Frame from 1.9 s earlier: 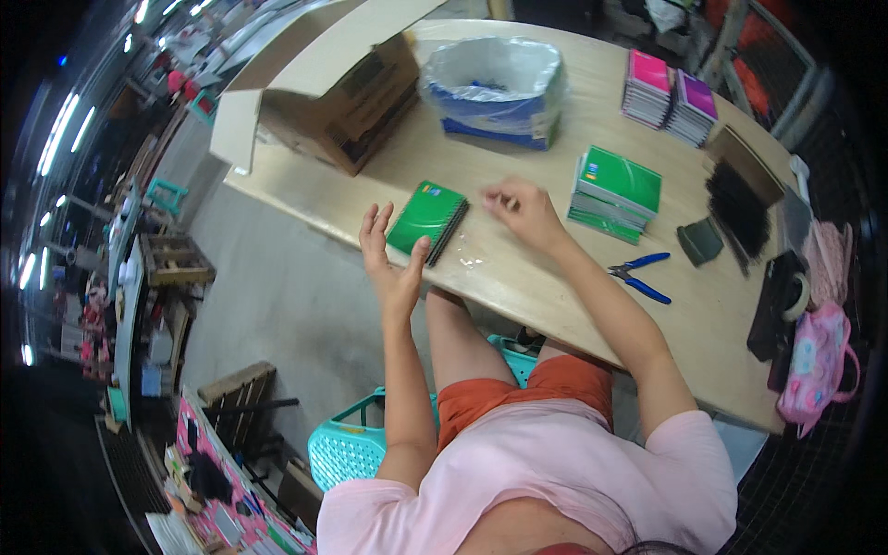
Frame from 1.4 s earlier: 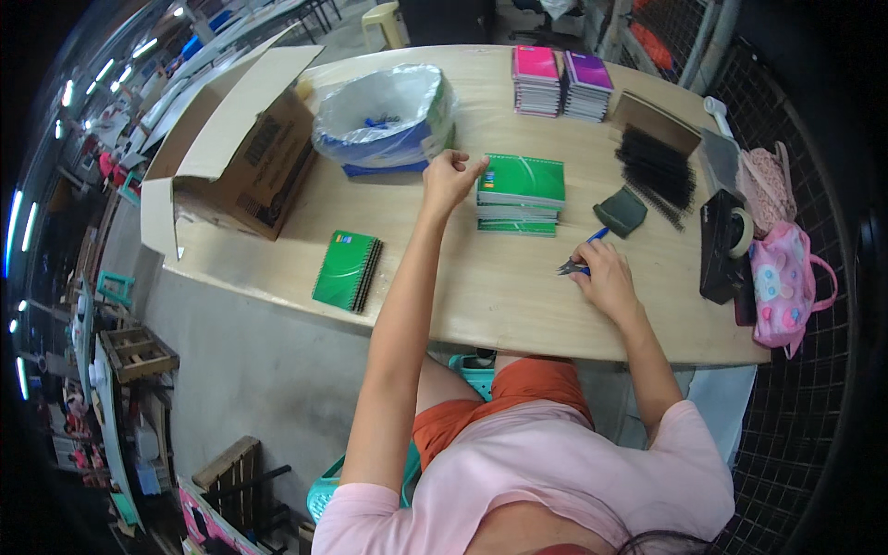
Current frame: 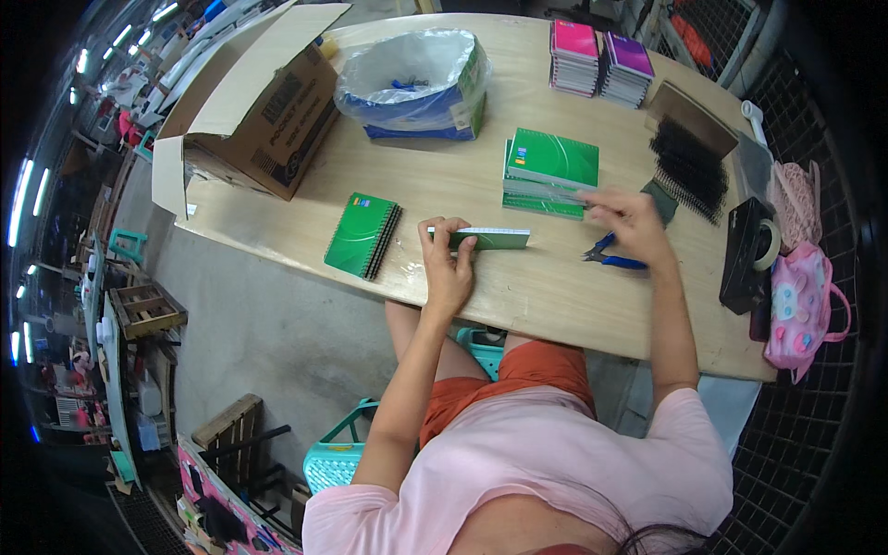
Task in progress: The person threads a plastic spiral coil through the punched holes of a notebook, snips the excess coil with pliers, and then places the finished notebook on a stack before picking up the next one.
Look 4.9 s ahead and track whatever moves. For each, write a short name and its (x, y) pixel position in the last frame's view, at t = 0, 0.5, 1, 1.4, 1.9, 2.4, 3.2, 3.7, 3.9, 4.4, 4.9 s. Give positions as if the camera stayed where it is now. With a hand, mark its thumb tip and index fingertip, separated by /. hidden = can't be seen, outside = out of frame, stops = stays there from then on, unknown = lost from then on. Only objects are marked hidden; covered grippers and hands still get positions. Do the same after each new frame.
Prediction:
green pocket notebook: (480, 239) (483, 242) (482, 241) (483, 241) (485, 242) (505, 233) (508, 243) (509, 244) (510, 248) (509, 251) (529, 252)
black spiral coil: (569, 196) (567, 231) (568, 235) (568, 231) (570, 238) (569, 236) (568, 233) (564, 234) (559, 248) (561, 249) (569, 252)
dark green rubber pad: (659, 203) (659, 203) (659, 203) (659, 203) (659, 203) (659, 203) (659, 203) (659, 203) (659, 203) (655, 191) (566, 231)
right hand: (598, 211)/(586, 198) (547, 235)/(540, 224) (550, 242)/(542, 233) (551, 239)/(542, 229) (550, 248)/(541, 236) (554, 240)/(550, 218) (544, 235)/(549, 222) (555, 227)/(549, 204) (636, 194)/(653, 161) (640, 201)/(644, 171) (591, 195)/(560, 200)

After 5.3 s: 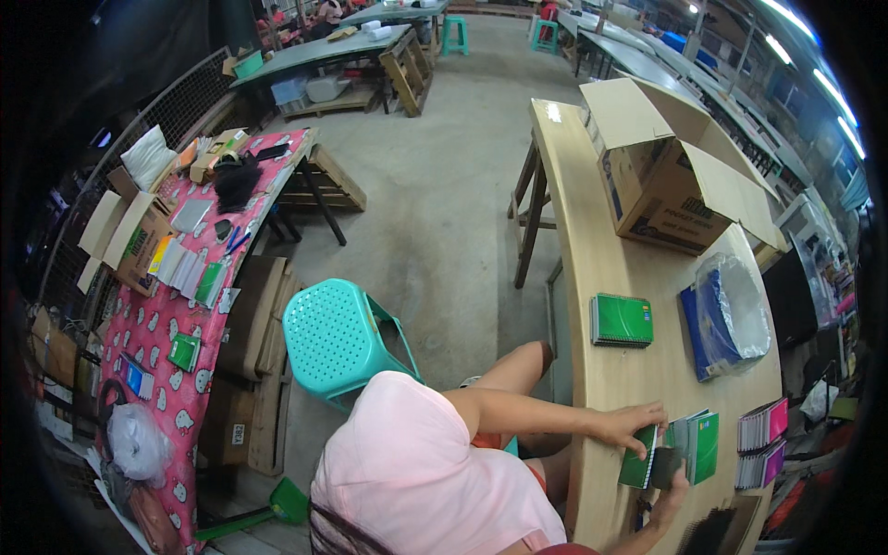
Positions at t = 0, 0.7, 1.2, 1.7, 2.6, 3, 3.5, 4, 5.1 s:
green pocket notebook: (638, 456) (627, 450) (627, 452) (628, 456) (626, 450) (616, 458) (609, 456) (619, 454) (640, 440)
black spiral coil: (645, 486) (621, 476) (632, 468) (639, 462) (643, 449) (632, 461) (626, 459) (637, 456) (652, 435)
blue-handled pliers: (642, 515) (642, 515) (642, 515) (642, 515) (646, 515) (658, 456) (666, 443) (652, 448) (658, 448)
dark green rubber pad: (665, 468) (651, 453) (671, 449) (682, 447) (691, 533) stops
left hand: (639, 460)/(657, 432) (639, 418)/(647, 411) (638, 419)/(645, 411) (638, 421)/(646, 411) (638, 413)/(656, 396) (634, 427)/(653, 405) (631, 426)/(650, 402) (634, 424)/(655, 392) (636, 420)/(644, 414)
right hand: (673, 468)/(664, 453) (655, 455)/(652, 442) (667, 452)/(658, 441) (674, 454)/(668, 443) (635, 516)/(660, 504) (653, 465)/(677, 450) (661, 451)/(669, 437) (646, 454)/(653, 443) (650, 441)/(675, 441)

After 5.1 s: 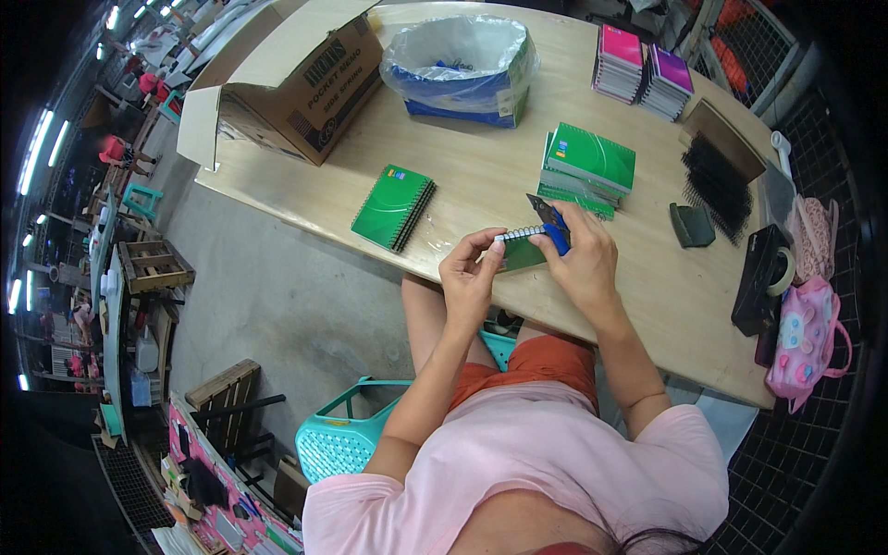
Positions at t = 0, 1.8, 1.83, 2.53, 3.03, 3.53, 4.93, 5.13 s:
green pocket notebook: (527, 248) (538, 276) (538, 277) (538, 285) (535, 283) (534, 283) (491, 46) (494, 31)
black spiral coil: (530, 232) (546, 260) (546, 261) (550, 273) (549, 270) (547, 269) (482, 25) (487, 9)
blue-handled pliers: (552, 226) (563, 230) (561, 228) (552, 231) (552, 222) (551, 222) (676, 214) (686, 217)
left hand: (500, 246)/(500, 230) (520, 241)/(525, 206) (520, 241)/(526, 208) (522, 250)/(528, 218) (520, 245)/(518, 216) (519, 244)/(515, 217) (449, 32)/(444, 24) (453, 26)/(450, 19)
right hand: (535, 237)/(553, 205) (564, 244)/(573, 208) (563, 242)/(571, 205) (562, 241)/(562, 215) (563, 226)/(553, 193) (564, 221)/(549, 188) (676, 204)/(660, 180) (686, 201)/(671, 180)

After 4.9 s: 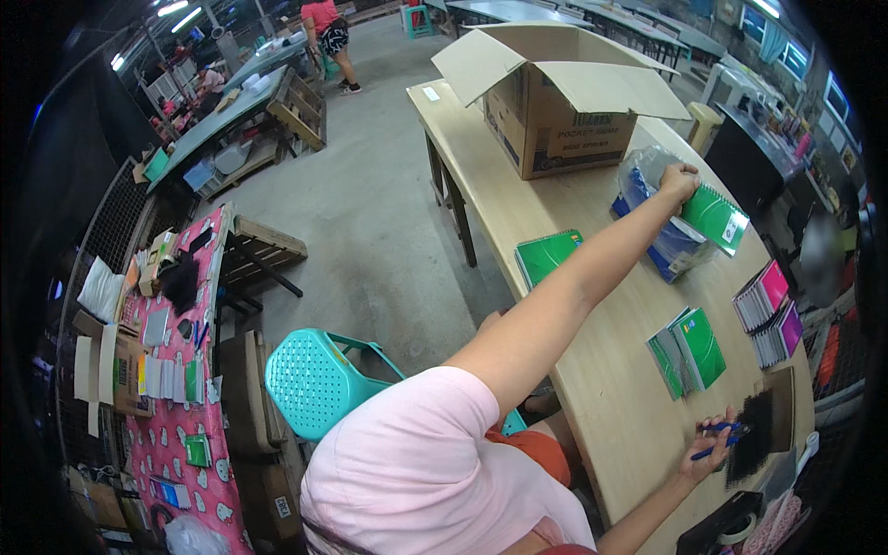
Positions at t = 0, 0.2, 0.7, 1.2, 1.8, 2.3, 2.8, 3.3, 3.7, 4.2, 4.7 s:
green pocket notebook: (713, 218) (724, 211) (650, 306) (563, 296) (636, 349) (601, 260) (594, 265) (603, 268) stops
black spiral coil: (720, 198) (732, 191) (650, 285) (541, 305) (637, 325) (593, 282) (586, 282) (595, 282) stops
blue-handled pliers: (720, 437) (724, 444) (727, 453) (685, 451) (686, 457) (686, 457) (686, 457) (686, 457) (686, 457) (691, 451) (698, 458)
left hand: (698, 182)/(698, 173) (703, 181)/(705, 174) (605, 279)/(608, 262) (573, 244)/(590, 247) (618, 338)/(630, 318) (566, 229)/(571, 221) (559, 236)/(562, 229) (577, 291)/(577, 227) (575, 287)/(577, 226) (702, 319)/(694, 299) (693, 305)/(700, 288)
right hand: (726, 431)/(730, 407) (732, 435)/(736, 414) (715, 446)/(724, 433) (675, 460)/(705, 435) (642, 384)/(667, 365) (679, 412)/(688, 401) (670, 411)/(677, 403) (666, 414)/(675, 405) (664, 412)/(673, 402) (680, 441)/(685, 444) (740, 436)/(745, 435)

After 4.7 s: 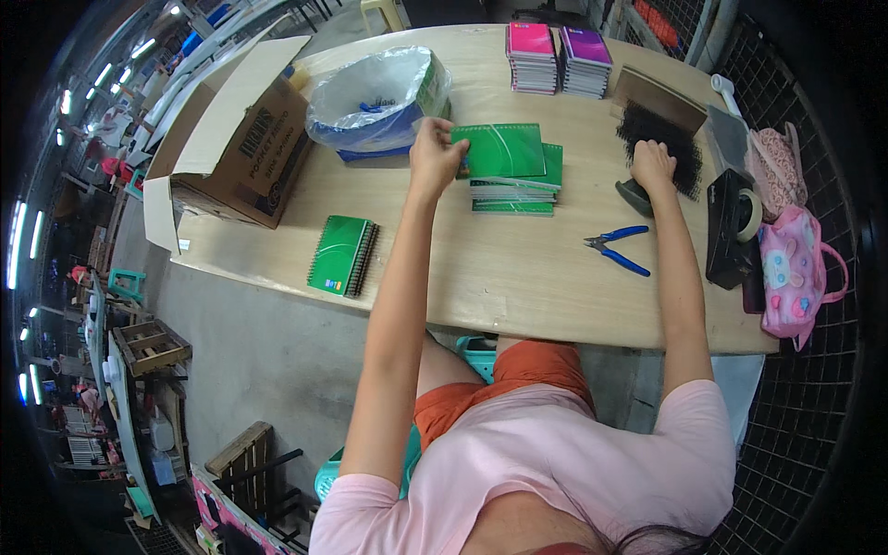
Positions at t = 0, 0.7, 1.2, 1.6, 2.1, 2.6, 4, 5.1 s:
green pocket notebook: (499, 150) (472, 245) (469, 245) (469, 246) (470, 246) (471, 247) (477, 249) (483, 257)
black spiral coil: hidden (556, 208) (556, 226) (556, 232) (555, 235) (554, 234) (562, 237) (551, 261)
dark green rubber pad: (634, 197) (634, 197) (634, 197) (634, 197) (634, 197) (634, 197) hidden (523, 250)
left hand: (462, 149)/(451, 132) (459, 245)/(457, 236) (457, 244)/(456, 235) (458, 244)/(455, 236) (459, 246)/(457, 238) (459, 246)/(457, 238) (481, 245)/(469, 233) (504, 253)/(482, 234)
right hand: (640, 160)/(643, 155) (563, 204)/(551, 196) (535, 231)/(527, 223) (535, 239)/(526, 229) (526, 244)/(521, 228) (518, 247)/(520, 235) (616, 185)/(616, 149) (544, 227)/(523, 221)

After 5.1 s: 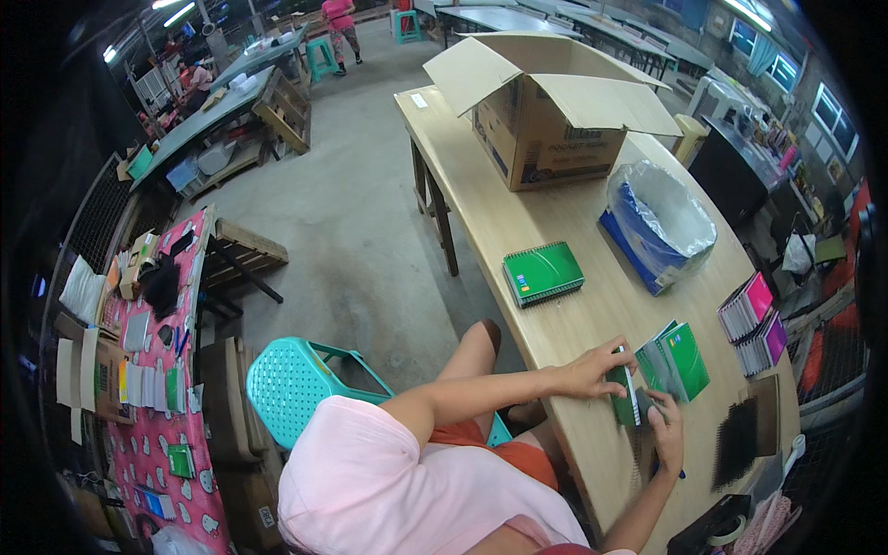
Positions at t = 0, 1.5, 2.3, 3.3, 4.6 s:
black spiral coil: (638, 434) (635, 452) (647, 435) (645, 418) (638, 400)
blue-handled pliers: (667, 465) (667, 465) (667, 465) (667, 465) (632, 436)
dark green rubber pad: (644, 412) (657, 418) (677, 413) stops
left hand: (624, 399)/(628, 374) (620, 401)/(620, 381) (614, 396)/(615, 378) stops
right hand: (665, 414)/(649, 395) (653, 423)/(644, 411) (642, 425)/(651, 413) (630, 418)/(648, 403) (620, 434)/(645, 427)

